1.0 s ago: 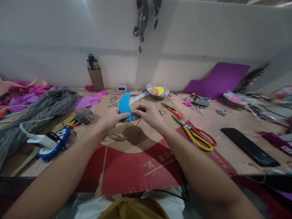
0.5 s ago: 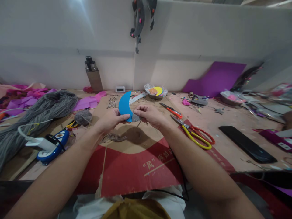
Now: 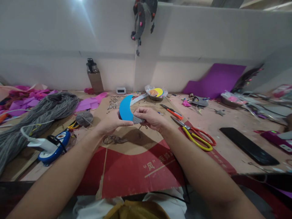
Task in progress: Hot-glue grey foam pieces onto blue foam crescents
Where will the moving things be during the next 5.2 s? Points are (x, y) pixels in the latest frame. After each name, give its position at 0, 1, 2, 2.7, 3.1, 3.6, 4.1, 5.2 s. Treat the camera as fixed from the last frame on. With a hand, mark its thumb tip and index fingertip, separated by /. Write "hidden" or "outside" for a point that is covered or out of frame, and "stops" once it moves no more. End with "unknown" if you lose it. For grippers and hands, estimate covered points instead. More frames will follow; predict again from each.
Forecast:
blue foam crescent with grey tip: (125, 109) (129, 109) (128, 106) (132, 109) (131, 118) (129, 119) (123, 117) (121, 117)
left hand: (133, 123)/(132, 115) (131, 123)/(132, 110) (130, 120)/(130, 111) (129, 112)/(128, 113) (130, 111)/(130, 109) (129, 109)/(127, 113) (125, 109)/(125, 110) (124, 108)/(124, 107)
right hand: (133, 114)/(137, 116) (131, 117)/(136, 120) (133, 115)/(134, 115) (134, 112)/(132, 113) (133, 112)/(138, 116) (131, 114)/(137, 119) (127, 119)/(131, 114) (129, 116)/(130, 112)

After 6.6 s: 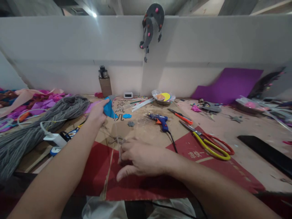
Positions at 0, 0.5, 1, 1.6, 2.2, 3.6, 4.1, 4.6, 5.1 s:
blue foam crescent with grey tip: (116, 109) (116, 110) (119, 112) (123, 114) stops
grey yarn strand: (119, 142) (124, 145) stops
blue hot glue gun: (159, 120) (158, 119) (154, 115) (148, 108) (145, 112) stops
right hand: (118, 174)/(122, 169) (158, 121)/(163, 121) unknown

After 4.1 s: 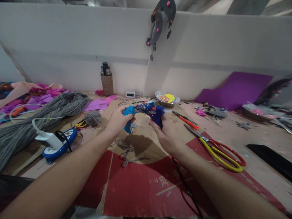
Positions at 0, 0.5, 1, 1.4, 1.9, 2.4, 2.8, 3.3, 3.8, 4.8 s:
blue foam crescent with grey tip: (128, 116) (126, 114) (128, 115) (129, 115) (128, 113) (122, 106) (124, 109) (128, 112) (133, 115) (140, 119)
grey yarn strand: (127, 150) (127, 150) (127, 150) (127, 150) (127, 150) (131, 147) (135, 142) (143, 143) (146, 139) (150, 137)
blue hot glue gun: (154, 112) (152, 113) (154, 112) (159, 108) (163, 120) (170, 125) stops
left hand: (135, 116)/(133, 111) (131, 113)/(131, 109) (133, 115)/(132, 110) (134, 115)/(134, 110) (135, 111)/(131, 107) (127, 106)/(126, 100) (129, 110)/(128, 105) (133, 114)/(131, 109) (137, 117)/(136, 113) (146, 122)/(144, 119)
right hand: (151, 121)/(151, 115) (150, 123)/(148, 116) (151, 121)/(150, 114) (155, 117)/(155, 114) (165, 116)/(170, 117) (128, 122)/(134, 115) (135, 121)/(137, 117) (142, 117)/(140, 120) (141, 112)/(143, 117) (148, 107)/(152, 113)

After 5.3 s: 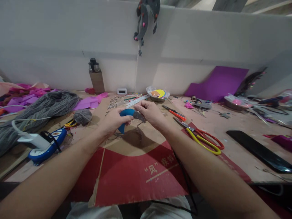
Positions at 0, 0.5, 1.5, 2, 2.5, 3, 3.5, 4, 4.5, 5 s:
blue foam crescent with grey tip: (128, 114) (127, 112) (124, 109) (125, 111) (123, 110) (123, 110) (125, 111) (128, 108) (126, 106) (113, 100)
left hand: (134, 117)/(132, 116) (133, 116)/(130, 115) (131, 112)/(129, 111) (133, 114)/(130, 112) (131, 112)/(127, 112) (130, 114)/(128, 114) (133, 115)/(130, 116) (132, 111)/(128, 107) (128, 107)/(128, 112) (124, 104)/(120, 105)
right hand: (134, 105)/(138, 111) (135, 102)/(139, 108) (135, 105)/(136, 108) (134, 107)/(138, 111) (133, 107)/(137, 111) (132, 109)/(135, 112) (133, 110)/(140, 112) (137, 104)/(140, 108) (133, 115)/(130, 113) (131, 115)/(128, 110)

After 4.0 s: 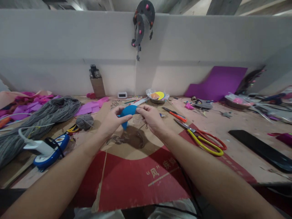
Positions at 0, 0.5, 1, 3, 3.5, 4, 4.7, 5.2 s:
blue foam crescent with grey tip: (128, 112) (126, 110) (114, 105) (102, 100) (109, 105) (111, 107) (113, 109) (114, 109)
blue hot glue gun: (157, 117) (157, 117) (157, 117) (153, 118) (158, 100) (168, 107) (147, 117) (144, 118)
left hand: (132, 115)/(128, 111) (128, 111)/(128, 116) (124, 109)/(121, 110) (113, 103)/(110, 105) (119, 108)/(115, 109) (122, 111)/(117, 111) (123, 113)/(119, 114) (124, 113)/(121, 114)
right hand: (137, 108)/(140, 112) (134, 119)/(130, 117) (131, 118)/(128, 114) (156, 120)/(159, 121) (158, 114)/(160, 110) (159, 113)/(160, 110) (144, 126)/(141, 116) (143, 126)/(141, 117)

